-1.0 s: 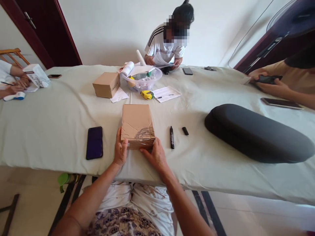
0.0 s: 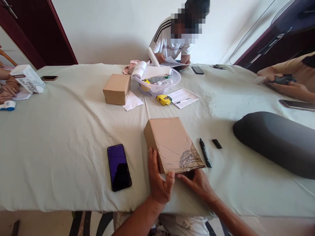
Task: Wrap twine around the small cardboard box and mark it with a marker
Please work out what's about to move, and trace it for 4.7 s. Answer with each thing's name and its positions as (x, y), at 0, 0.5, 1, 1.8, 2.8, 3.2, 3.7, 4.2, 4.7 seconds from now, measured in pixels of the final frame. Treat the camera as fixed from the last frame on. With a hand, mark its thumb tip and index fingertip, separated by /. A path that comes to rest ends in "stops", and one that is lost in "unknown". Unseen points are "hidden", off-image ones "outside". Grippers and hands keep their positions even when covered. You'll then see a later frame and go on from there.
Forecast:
left hand: (171, 172)/(153, 150) (164, 167)/(150, 148) (162, 168)/(149, 148) (150, 167)/(151, 148) (176, 161)/(176, 159) (179, 160)/(178, 160) (180, 162)/(177, 164) (182, 162)/(178, 157) (183, 163)/(179, 157)
right hand: (177, 172)/(183, 163) (176, 170)/(180, 159) (183, 172)/(181, 157) (190, 172)/(186, 160) (186, 170)/(185, 162) (182, 170)/(181, 162) (183, 171)/(186, 176) (184, 171)/(184, 172) (180, 162)/(186, 146)

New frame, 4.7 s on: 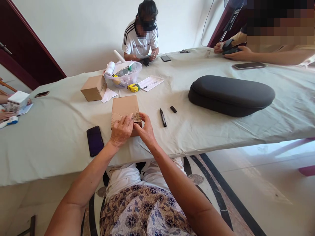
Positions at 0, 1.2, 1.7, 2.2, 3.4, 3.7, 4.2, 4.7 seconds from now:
cardboard box with black scribbles: (126, 115) (124, 120) (124, 120) (124, 117) (118, 107) (120, 108) (122, 111) (127, 114)
left hand: (131, 121)/(133, 120) (113, 118)/(117, 121) (117, 118)/(116, 121) (115, 118)/(116, 120) (117, 128)/(106, 112) (117, 124)/(111, 114) (107, 116)/(114, 112) (111, 114)/(118, 112)
right hand: (134, 124)/(138, 113) (141, 123)/(139, 121) (139, 119)/(138, 122) (140, 114)/(138, 118) (141, 114)/(144, 100) (146, 113)/(141, 113) (145, 114)/(138, 108) (147, 117)/(139, 116)

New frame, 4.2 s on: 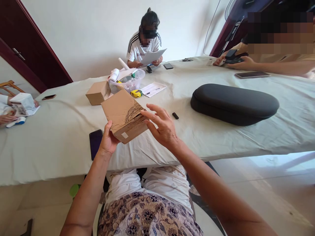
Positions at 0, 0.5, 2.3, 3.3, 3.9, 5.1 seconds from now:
cardboard box with black scribbles: (125, 116) (130, 119) (134, 124) (135, 117) (136, 116) (130, 117)
left hand: (111, 120)/(117, 116) (114, 118)/(121, 117) (121, 122)/(125, 118) unknown
right hand: (147, 120)/(140, 114) (149, 123)/(142, 121) (149, 132)/(144, 128) (145, 130)/(145, 121) (143, 133)/(146, 125) (146, 130)/(149, 125)

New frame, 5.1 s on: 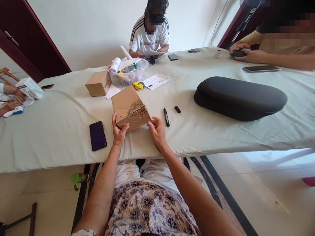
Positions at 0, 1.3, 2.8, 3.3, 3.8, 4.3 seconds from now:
black marker pen: (166, 117) (166, 117) (163, 122) (149, 130) (157, 126) (163, 117)
left hand: (129, 124)/(116, 112) (123, 123)/(116, 115) (122, 121)/(115, 112) (122, 120)/(115, 112) (122, 120)/(115, 112) (126, 121)/(117, 112)
right hand: (147, 122)/(150, 117) (139, 118)/(143, 109) (158, 125)/(161, 122) (147, 128)/(145, 128) (155, 124)/(153, 122) (157, 122)/(159, 116)

